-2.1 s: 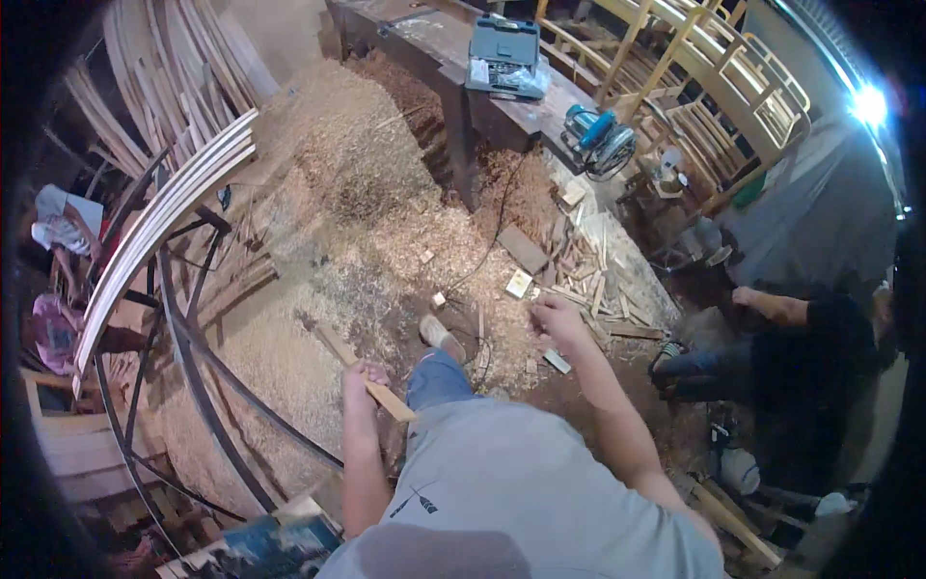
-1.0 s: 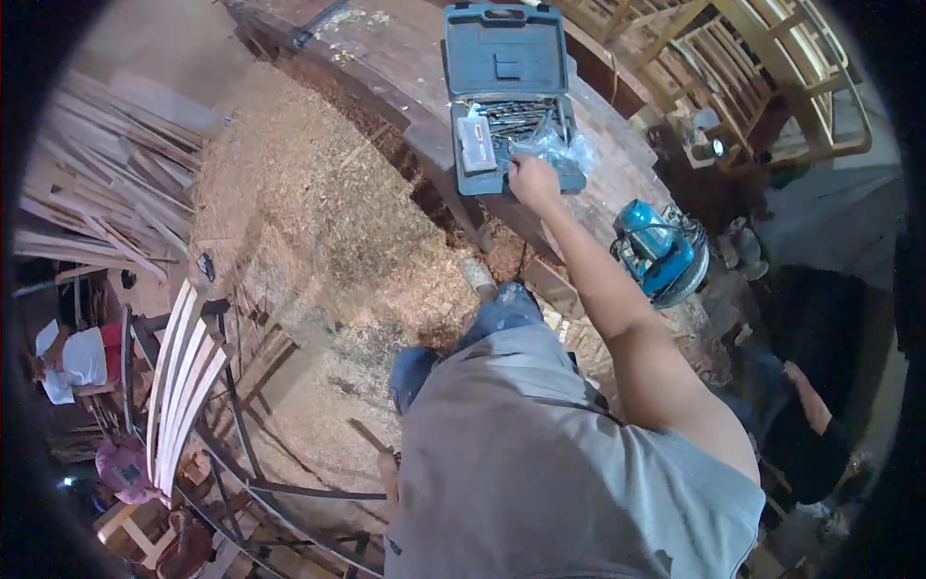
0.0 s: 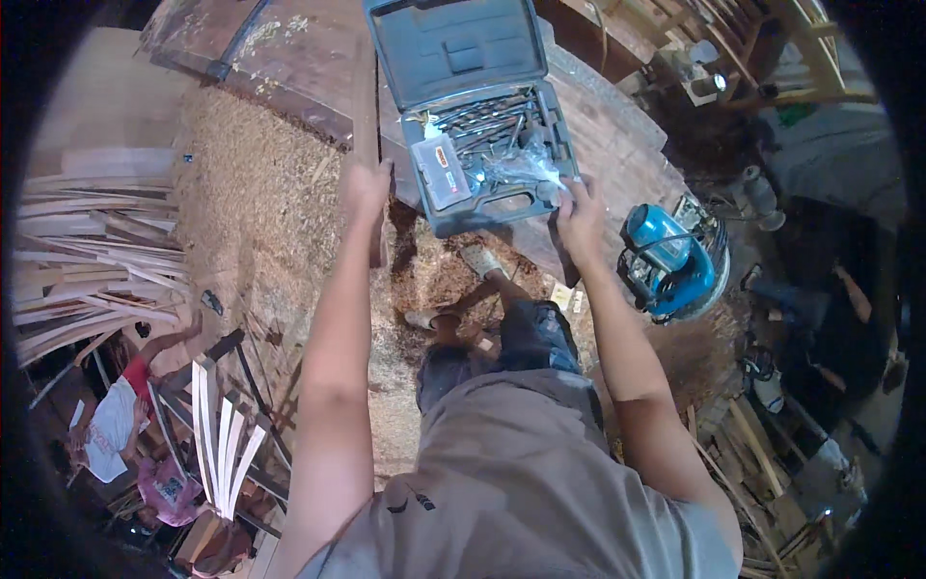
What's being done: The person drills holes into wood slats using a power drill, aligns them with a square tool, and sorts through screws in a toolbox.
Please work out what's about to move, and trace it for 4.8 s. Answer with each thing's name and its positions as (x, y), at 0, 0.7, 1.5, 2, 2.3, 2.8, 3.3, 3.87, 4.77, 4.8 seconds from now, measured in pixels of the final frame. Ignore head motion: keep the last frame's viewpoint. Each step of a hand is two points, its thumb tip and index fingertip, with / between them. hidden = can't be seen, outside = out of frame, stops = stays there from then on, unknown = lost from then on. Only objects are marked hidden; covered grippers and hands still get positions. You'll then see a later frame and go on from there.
small clear plastic case with orange label: (440, 171) (436, 165) (406, 181) (419, 180) (427, 179) (441, 178) stops
crumpled clear plastic bag: (521, 169) (528, 173) (529, 180) (547, 175) (523, 188) (546, 192) stops
left hand: (387, 161)/(362, 162) (449, 169)/(414, 152) (407, 152)/(380, 152) (455, 151)/(435, 142) (452, 136)/(445, 119) (445, 136)/(448, 129) (466, 168)/(472, 154) (447, 140)/(444, 136) (483, 141)/(474, 133) (483, 144)/(473, 136)
right hand: (565, 196)/(564, 180) (562, 204)/(579, 180) (564, 205)/(578, 183) (599, 187)/(592, 179) (545, 214)/(540, 202) (595, 123)/(591, 130) (581, 127)/(588, 121) stops

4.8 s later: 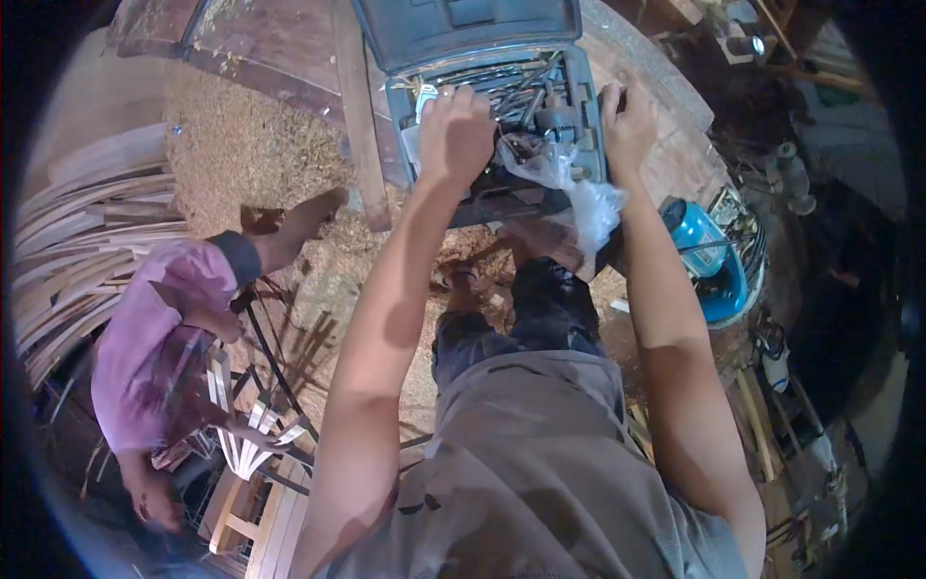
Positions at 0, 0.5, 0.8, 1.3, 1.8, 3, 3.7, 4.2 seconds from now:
crumpled clear plastic bag: (570, 188) (570, 188) (570, 188) (573, 187) (570, 184) (451, 93) stops
left hand: (491, 115)/(478, 104) (453, 86)/(443, 77) (460, 96)/(447, 92) (555, 205)/(570, 178) (549, 197)/(542, 184) (545, 186)/(541, 176) (309, 379)/(322, 369) (288, 453)/(300, 451)
right hand: (610, 87)/(620, 81) (610, 86)/(619, 88) (608, 89)/(619, 94) (610, 87)/(620, 91) (613, 87)/(622, 92) (617, 86)/(625, 90) (410, 223)/(409, 216) (339, 411)/(340, 408)

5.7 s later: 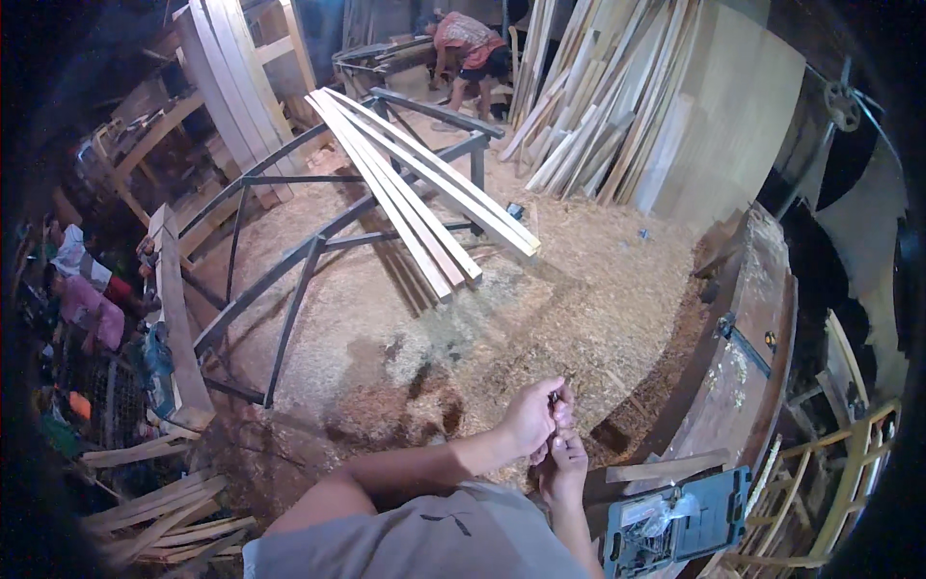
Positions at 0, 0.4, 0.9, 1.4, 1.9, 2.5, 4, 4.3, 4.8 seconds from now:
small dark metal bit: (554, 404) (555, 411) (525, 393) (501, 357) (486, 355) (448, 331) (416, 296) (473, 267) (590, 197)
left hand: (558, 381)/(565, 400) (554, 383)/(560, 402) (512, 360)/(528, 378) (488, 333)/(505, 348) (469, 325)/(484, 340) (424, 305)/(439, 317) (411, 274)/(414, 295) (469, 247)/(473, 266) (590, 185)/(590, 191)
right hand: (559, 438)/(552, 437) (562, 434)/(554, 440) (537, 418)/(530, 425) (518, 389)/(521, 393) (503, 382)/(507, 386) (475, 355)/(477, 360) (454, 313)/(442, 327) (503, 297)/(499, 310) (646, 231)/(643, 237)

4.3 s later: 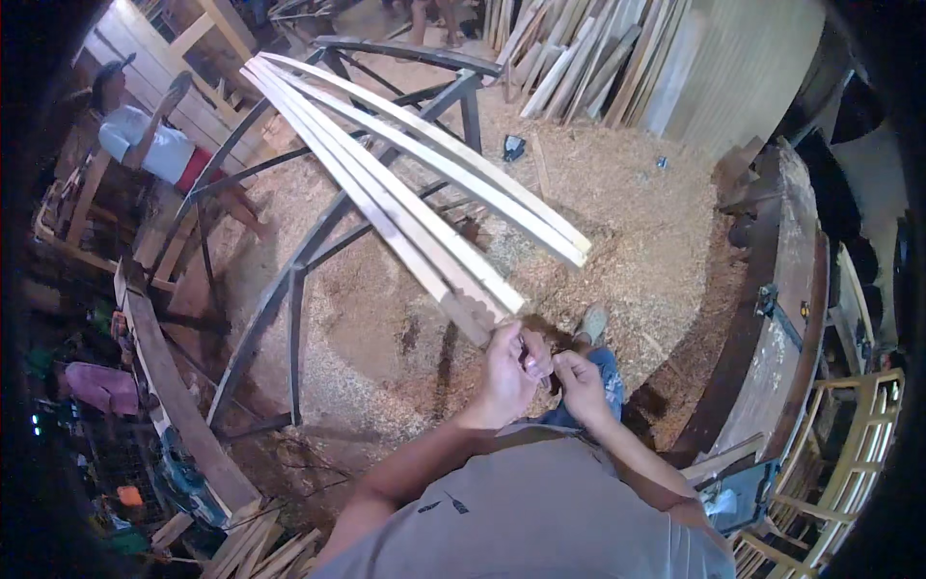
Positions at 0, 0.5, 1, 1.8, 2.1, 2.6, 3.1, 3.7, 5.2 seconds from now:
small dark metal bit: (527, 358) (656, 190) (672, 110) (542, 19) (514, 7) outside outside outside hidden
left hand: (515, 322)/(526, 357) (653, 170)/(655, 180) (671, 96)/(674, 104) (533, 5)/(542, 5) outside outside outside outside outside
right hand: (558, 355)/(553, 370) (711, 222)/(709, 232) (706, 195)/(706, 203) (559, 35)/(557, 34) (523, 16)/(517, 16) outside/(466, 2) outside outside outside

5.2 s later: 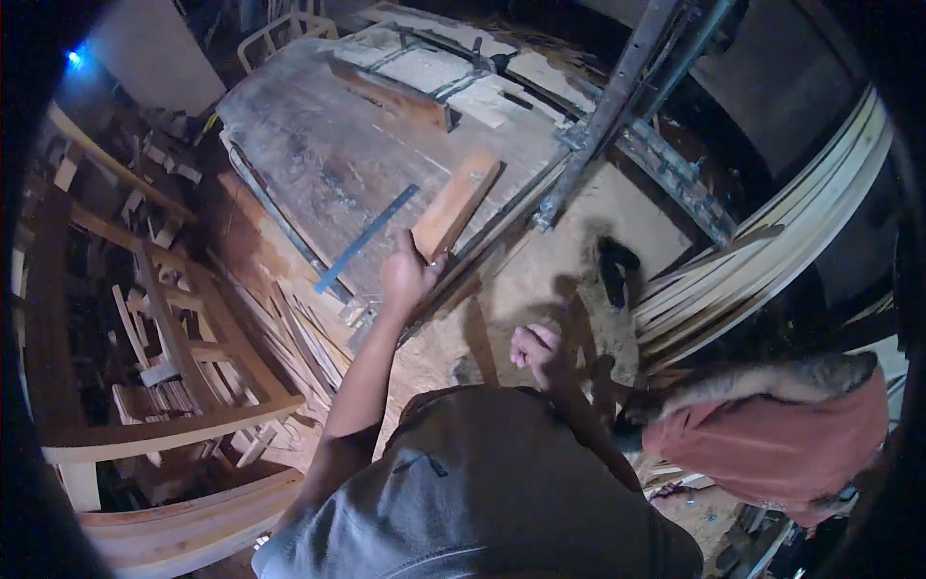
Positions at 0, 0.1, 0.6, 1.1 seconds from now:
pair of short wooden blocks: (456, 207) (456, 217) (493, 275) (526, 265)
left hand: (443, 256)/(413, 241) (439, 263)/(410, 249) (473, 314)/(468, 315) (493, 303)/(493, 310)
right hand: (521, 331)/(517, 346) (517, 330)/(513, 344) (499, 298)/(483, 295) (523, 288)/(519, 269)

